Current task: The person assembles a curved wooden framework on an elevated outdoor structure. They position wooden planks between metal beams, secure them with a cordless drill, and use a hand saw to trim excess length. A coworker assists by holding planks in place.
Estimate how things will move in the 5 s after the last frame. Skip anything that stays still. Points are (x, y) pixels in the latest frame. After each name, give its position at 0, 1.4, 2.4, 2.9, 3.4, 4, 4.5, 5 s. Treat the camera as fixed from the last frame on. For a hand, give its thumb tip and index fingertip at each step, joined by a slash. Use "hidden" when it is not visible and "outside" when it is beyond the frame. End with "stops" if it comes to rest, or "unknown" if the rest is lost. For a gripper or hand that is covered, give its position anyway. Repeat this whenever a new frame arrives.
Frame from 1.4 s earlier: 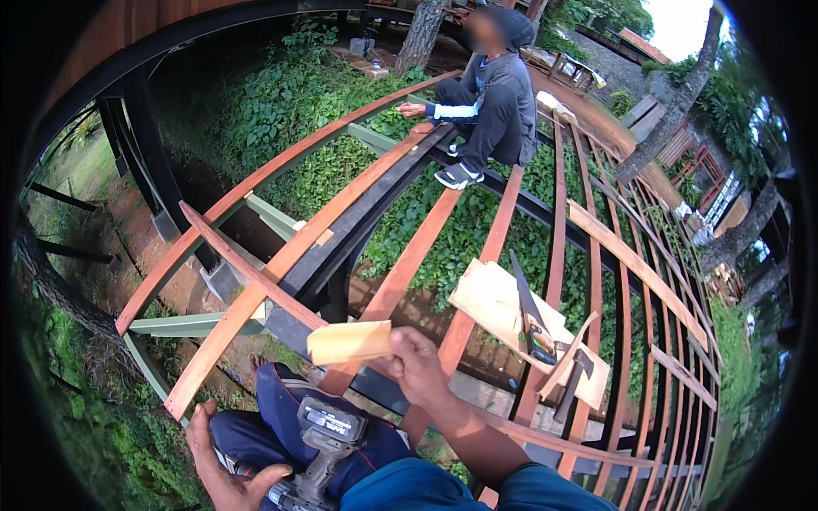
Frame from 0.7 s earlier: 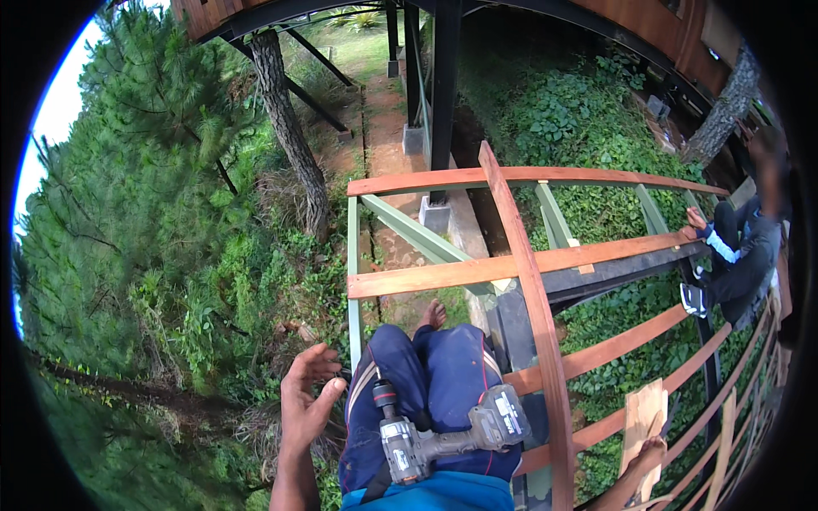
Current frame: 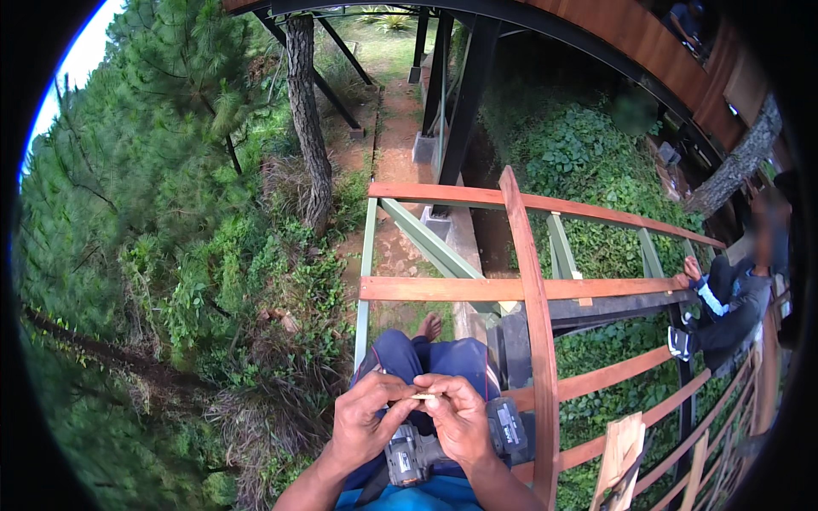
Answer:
thin small wooden shim: (421, 396) (465, 433) (357, 311) (361, 311) (363, 309) (349, 304) hidden hidden
left hand: (418, 404)/(412, 394) (452, 421)/(444, 425) (356, 307)/(354, 315) (366, 316)/(354, 311) (366, 316)/(358, 312) (354, 307)/(345, 304) (318, 302)/(312, 292) (325, 367)/(319, 358)
right hand: (433, 402)/(432, 390) (471, 450)/(472, 443) (489, 429)/(494, 416) (485, 429)/(490, 414) (476, 425)/(480, 412) (535, 457)/(547, 447) (558, 458)/(567, 450) (620, 501)/(622, 500)

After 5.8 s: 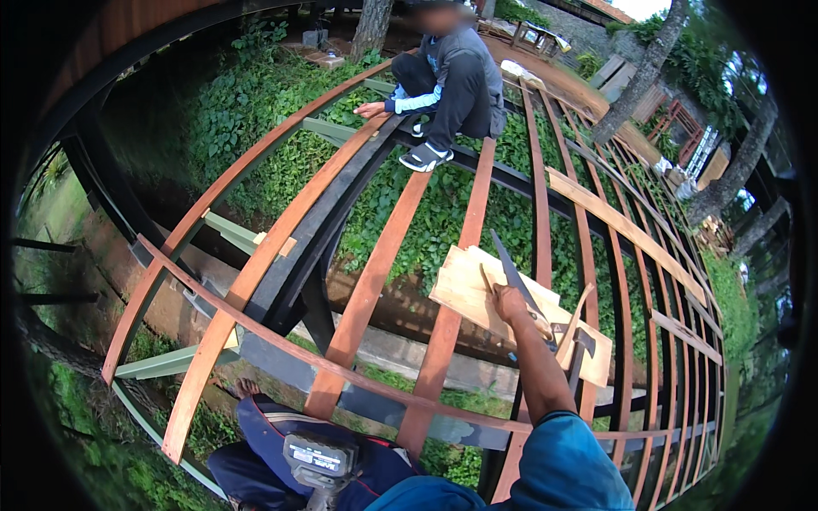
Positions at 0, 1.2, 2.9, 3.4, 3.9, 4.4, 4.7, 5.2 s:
grey cordless drill: (322, 480) (322, 480) (482, 295) (470, 290) (475, 288) (462, 284) stops
hand saw: (515, 277) (515, 277) (515, 277) (515, 277) (515, 277) (517, 282) (518, 286) (553, 277)
flat pale wood offcut: (492, 281) (171, 474) outside hidden hidden hidden (174, 477) (196, 497)
left hand: outside (177, 486)/(177, 485) outside outside outside outside (177, 501)/(173, 492) (193, 506)/(188, 497)
right hand: (492, 294)/(495, 292) (530, 340)/(540, 315) (461, 294)/(480, 261) (458, 292)/(473, 267) (469, 294)/(473, 275) (532, 299)/(538, 295) (531, 346)/(532, 326) (559, 320)/(568, 308)

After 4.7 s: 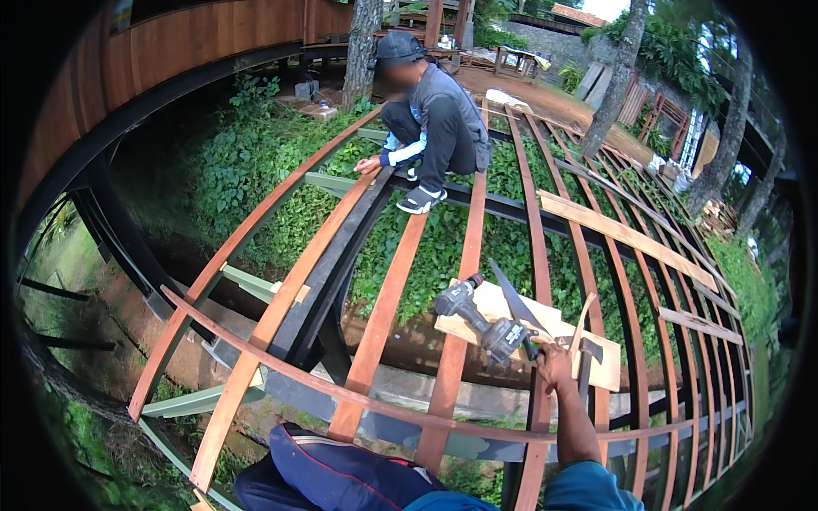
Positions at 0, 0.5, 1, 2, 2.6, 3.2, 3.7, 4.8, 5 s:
hand saw: (519, 308) (551, 294) (262, 434) (269, 491) (264, 488) (248, 488) (254, 490) (260, 476) (266, 472)
flat pale wood offcut: (202, 502) outside (222, 491) (224, 485) (223, 484) (222, 483) (220, 485) (212, 473) (212, 472)
left hand: outside outside (217, 499)/(223, 503) (218, 497)/(229, 501) (218, 494)/(229, 500) (216, 492)/(227, 498) (214, 497)/(226, 501) (206, 485)/(216, 491) (207, 484)/(217, 491)
right hand: (538, 361)/(537, 343) (561, 333)/(568, 321) (332, 476)/(314, 438) (313, 508)/(283, 497) (286, 502)/(257, 485) (267, 502)/(241, 489) (282, 504)/(251, 493) (283, 494)/(258, 477) (286, 488)/(263, 473)

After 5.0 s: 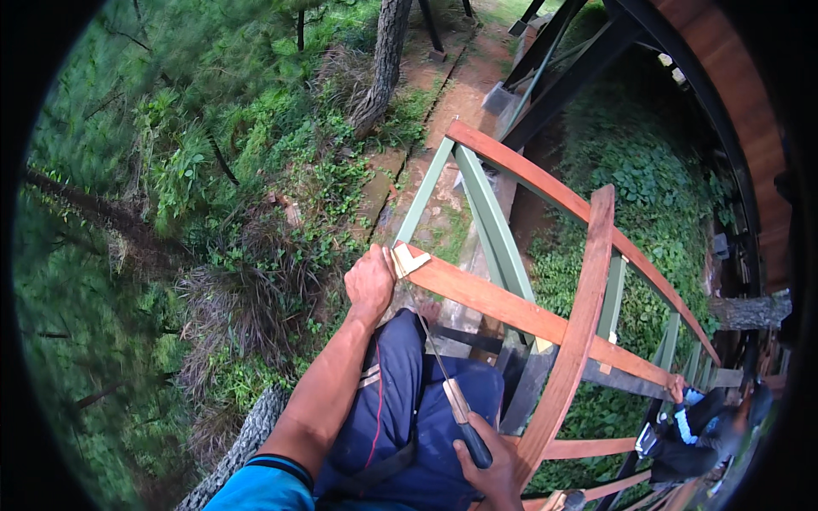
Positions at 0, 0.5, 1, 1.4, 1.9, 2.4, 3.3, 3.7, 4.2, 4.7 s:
hand saw: (445, 373) (437, 346) (415, 294) (418, 297) (414, 293) (438, 442) (527, 453) (543, 477) stops
flat pale wood offcut: (408, 261) (409, 259) (410, 260) (414, 262) (400, 274) (383, 381) hidden hidden hidden hidden
left hand: (387, 250)/(378, 259) (388, 249)/(379, 258) (391, 247)/(381, 255) (393, 251)/(383, 260) (400, 265)/(384, 266) (393, 373)/(365, 365) (391, 451)/(380, 448) (421, 476)/(406, 464) (412, 485)/(389, 469) (411, 486)/(387, 475)
right hand: (455, 441)/(471, 411) (446, 410)/(460, 381) (417, 347)/(431, 314) (425, 352)/(434, 320) (410, 370)/(436, 342) outside (490, 508)/(510, 499) outside/(527, 506) (356, 459)/(351, 443) (356, 480)/(348, 459)

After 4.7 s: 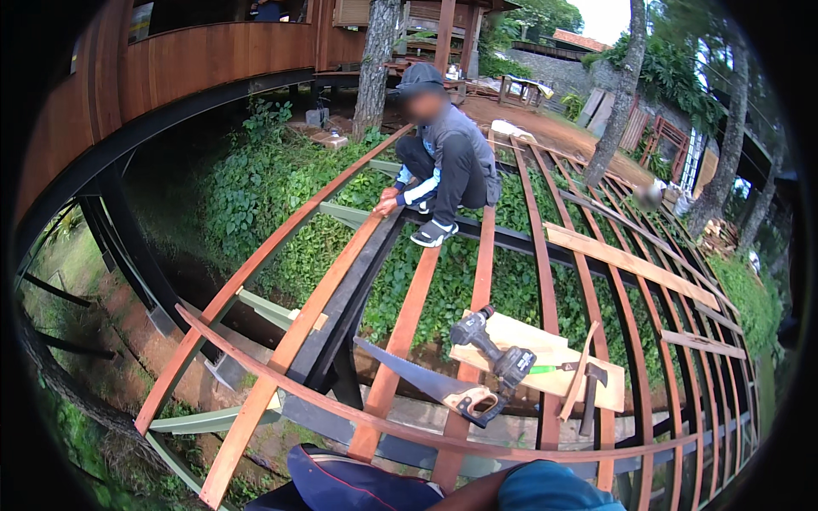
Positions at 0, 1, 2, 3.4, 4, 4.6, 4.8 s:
dark-handled hatchet: (592, 392) (592, 392) (592, 392) (597, 382) (486, 457) (224, 507) outside
flat pale wood offcut: hidden outside (536, 362) hidden hidden hidden hidden
small pale wooden chip: hidden (335, 500) outside outside outside outside outside
left hand: outside (339, 505)/(329, 501) outside outside outside outside outside
right hand: outside (342, 498)/(330, 489) (545, 370)/(542, 361) (584, 401)/(604, 383) (586, 334)/(593, 325) (261, 501)/(244, 489) outside/(238, 501)

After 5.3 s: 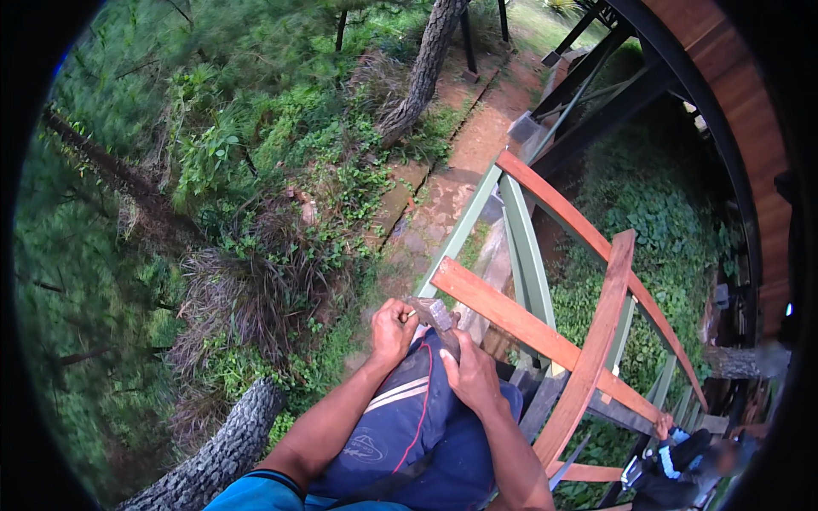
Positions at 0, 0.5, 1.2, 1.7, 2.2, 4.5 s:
dark-handled hatchet: (442, 326) (445, 330) (446, 334) (446, 334) (512, 399) outside
small pale wooden chip: (410, 312) (412, 314) (411, 315) (409, 316) (386, 307) (425, 425)
left hand: (414, 315)/(409, 316) (415, 318)/(409, 319) (413, 316)/(405, 316) (412, 321)/(405, 322) (395, 312)/(390, 316) (427, 427)/(424, 426)
right hand: (445, 355)/(456, 331) (446, 356)/(456, 335) (444, 359)/(453, 337) (445, 360)/(454, 340) (479, 413)/(496, 390) (476, 478)/(498, 464)

